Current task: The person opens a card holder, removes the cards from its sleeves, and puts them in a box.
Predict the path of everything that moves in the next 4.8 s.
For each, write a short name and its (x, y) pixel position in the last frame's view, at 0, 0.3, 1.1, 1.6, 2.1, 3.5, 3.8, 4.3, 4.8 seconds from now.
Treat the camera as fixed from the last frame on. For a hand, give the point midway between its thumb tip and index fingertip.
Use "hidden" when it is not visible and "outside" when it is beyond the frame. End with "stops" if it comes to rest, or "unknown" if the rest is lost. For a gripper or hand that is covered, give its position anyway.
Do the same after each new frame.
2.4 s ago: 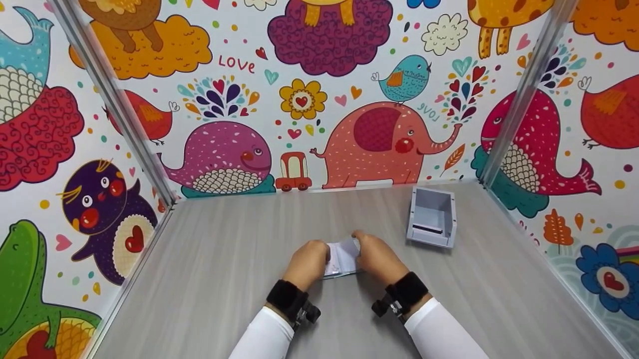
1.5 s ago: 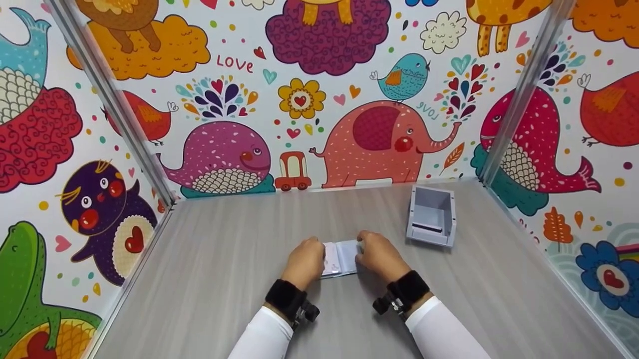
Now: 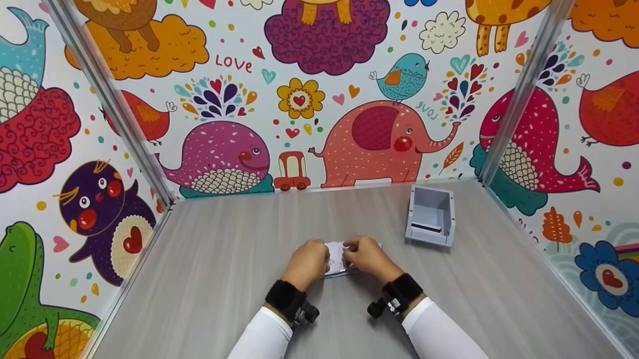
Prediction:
pale card with black stripe: (335, 256) (335, 256) (336, 254) (335, 254) (335, 254) (381, 226) (396, 218) (422, 210) (423, 223)
right hand: (343, 255) (343, 256) (345, 257) (340, 260) (340, 260) (387, 229) (402, 221) (428, 216) (430, 228)

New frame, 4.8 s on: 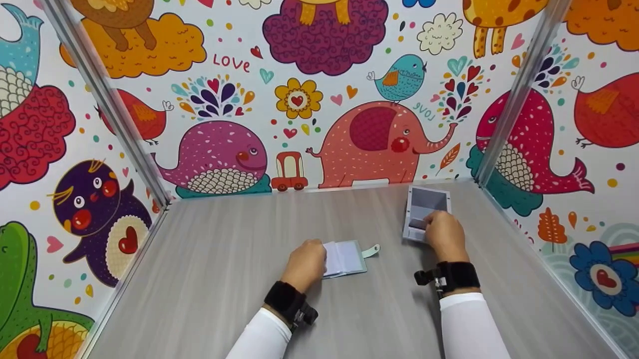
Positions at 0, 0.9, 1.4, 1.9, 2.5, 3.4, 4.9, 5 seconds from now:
right hand: (427, 228) (423, 239) (424, 240) (421, 238) (390, 228) (348, 257) stops

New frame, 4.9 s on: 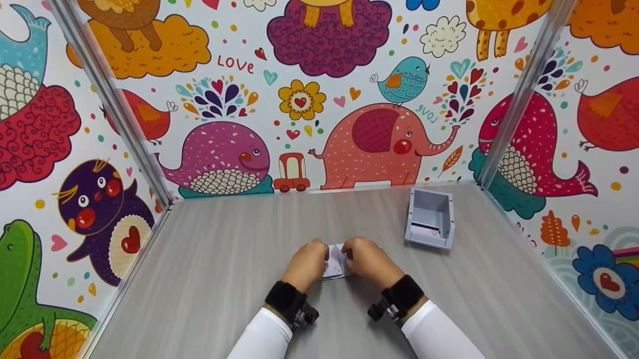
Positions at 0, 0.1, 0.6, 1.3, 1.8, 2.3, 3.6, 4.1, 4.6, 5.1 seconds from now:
pale card with black stripe: (333, 261) (333, 261) (333, 261) (336, 260) (337, 259) (338, 258) (339, 257) (341, 255) (342, 256) (371, 238)
right hand: (346, 262) (348, 259) (358, 255) (345, 257) (347, 259) (348, 258) (346, 259) (347, 255) (346, 258) (374, 238)

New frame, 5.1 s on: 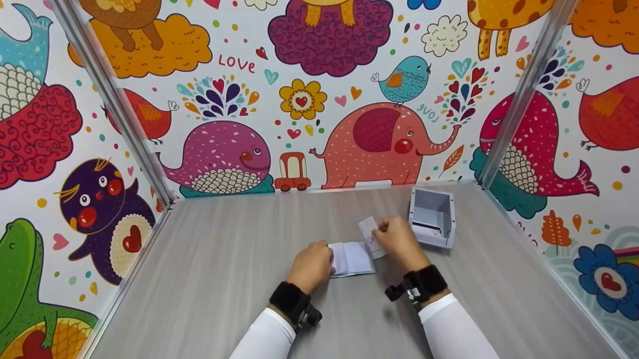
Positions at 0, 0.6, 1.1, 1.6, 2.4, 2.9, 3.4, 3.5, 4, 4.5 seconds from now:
pale card with black stripe: (372, 237) (411, 213) (429, 215) (423, 224) (419, 225) (418, 227) (428, 228) stops
right hand: (375, 237) (413, 217) (434, 221) (428, 232) (427, 238) (421, 238) (387, 230) (376, 237) (353, 256) (353, 257)

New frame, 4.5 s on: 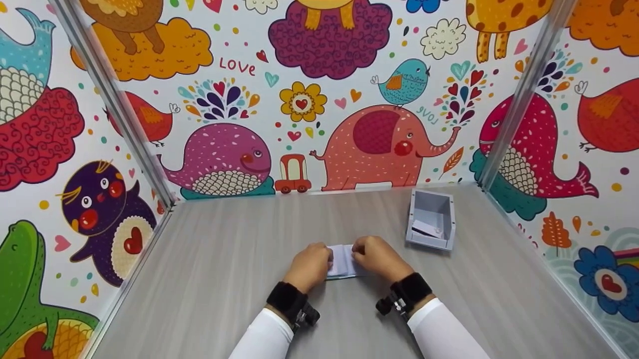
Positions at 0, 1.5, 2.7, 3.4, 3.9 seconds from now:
right hand: (353, 259) (341, 268) (359, 254) (364, 253) (348, 260)

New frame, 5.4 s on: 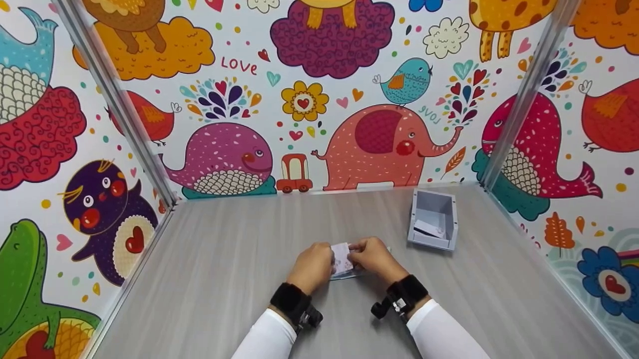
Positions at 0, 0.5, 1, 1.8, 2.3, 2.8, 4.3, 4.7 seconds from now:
pale card with black stripe: (341, 257) (344, 255) (345, 256) (382, 229) (419, 213) (428, 220) (422, 229) (421, 229)
right hand: (349, 259) (351, 256) (349, 259) (387, 232) (424, 218) (436, 225) (431, 237) (427, 240)

